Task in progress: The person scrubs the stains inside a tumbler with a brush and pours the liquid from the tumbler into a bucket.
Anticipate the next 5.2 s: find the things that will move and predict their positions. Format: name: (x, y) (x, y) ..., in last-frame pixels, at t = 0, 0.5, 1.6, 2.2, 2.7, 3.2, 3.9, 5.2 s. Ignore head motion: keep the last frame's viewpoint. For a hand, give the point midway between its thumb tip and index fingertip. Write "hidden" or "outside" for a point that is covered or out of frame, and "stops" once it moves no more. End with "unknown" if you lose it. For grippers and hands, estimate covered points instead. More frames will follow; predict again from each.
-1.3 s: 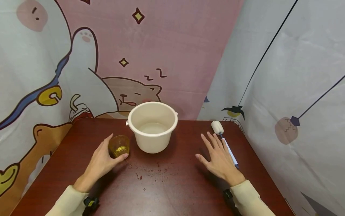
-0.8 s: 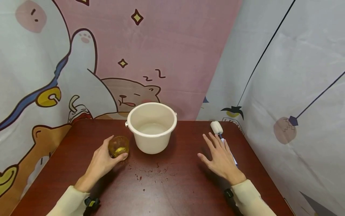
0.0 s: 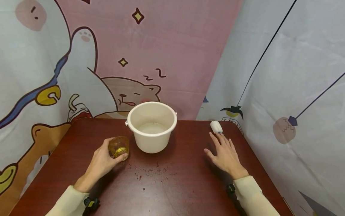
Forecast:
amber glass tumbler: (119, 148) (122, 152) (140, 164) (151, 167) stops
sponge brush with blue and white handle: (220, 134) (220, 134) (220, 142) (219, 141) (219, 142) (221, 140) (223, 139) (210, 144)
left hand: (124, 148) (127, 153) (146, 165) (156, 169) stops
right hand: (212, 142) (218, 141) (226, 140) (226, 141) (229, 146) (230, 146) (230, 142) (218, 145)

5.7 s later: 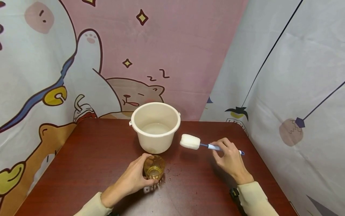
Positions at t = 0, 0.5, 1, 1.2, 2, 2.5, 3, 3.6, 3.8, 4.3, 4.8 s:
sponge brush with blue and white handle: (211, 147) (205, 149) (197, 150) (193, 150) (178, 151) (170, 151) (167, 152) (165, 152) stops
right hand: (217, 148) (211, 150) (202, 149) (197, 148) (182, 148) (173, 147) (169, 148) (168, 152) (167, 152) (166, 155) (164, 157)

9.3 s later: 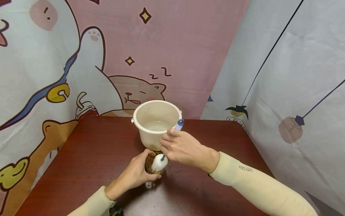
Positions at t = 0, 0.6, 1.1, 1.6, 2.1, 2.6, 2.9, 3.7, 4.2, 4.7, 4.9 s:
right hand: (172, 145) (172, 148) (166, 149) (164, 146) (166, 146) (168, 145) (171, 147) (170, 153) (168, 153) (168, 150) (170, 148)

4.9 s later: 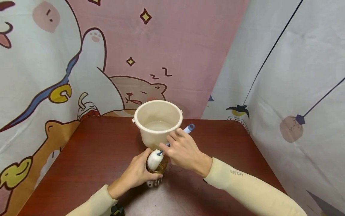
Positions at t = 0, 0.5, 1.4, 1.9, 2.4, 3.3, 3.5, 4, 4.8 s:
sponge brush with blue and white handle: (170, 145) (168, 145) (169, 143) (170, 145) (170, 144) (166, 149) (165, 148) (162, 149) (167, 147)
right hand: (170, 148) (170, 145) (171, 147) (170, 151) (168, 150) (167, 151) (166, 150) (162, 150) (166, 146)

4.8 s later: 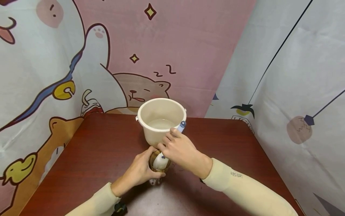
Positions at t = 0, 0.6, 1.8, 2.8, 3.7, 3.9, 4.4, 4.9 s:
right hand: (169, 145) (176, 146) (173, 144) (173, 143) (177, 149) (177, 150) (174, 150) (171, 147)

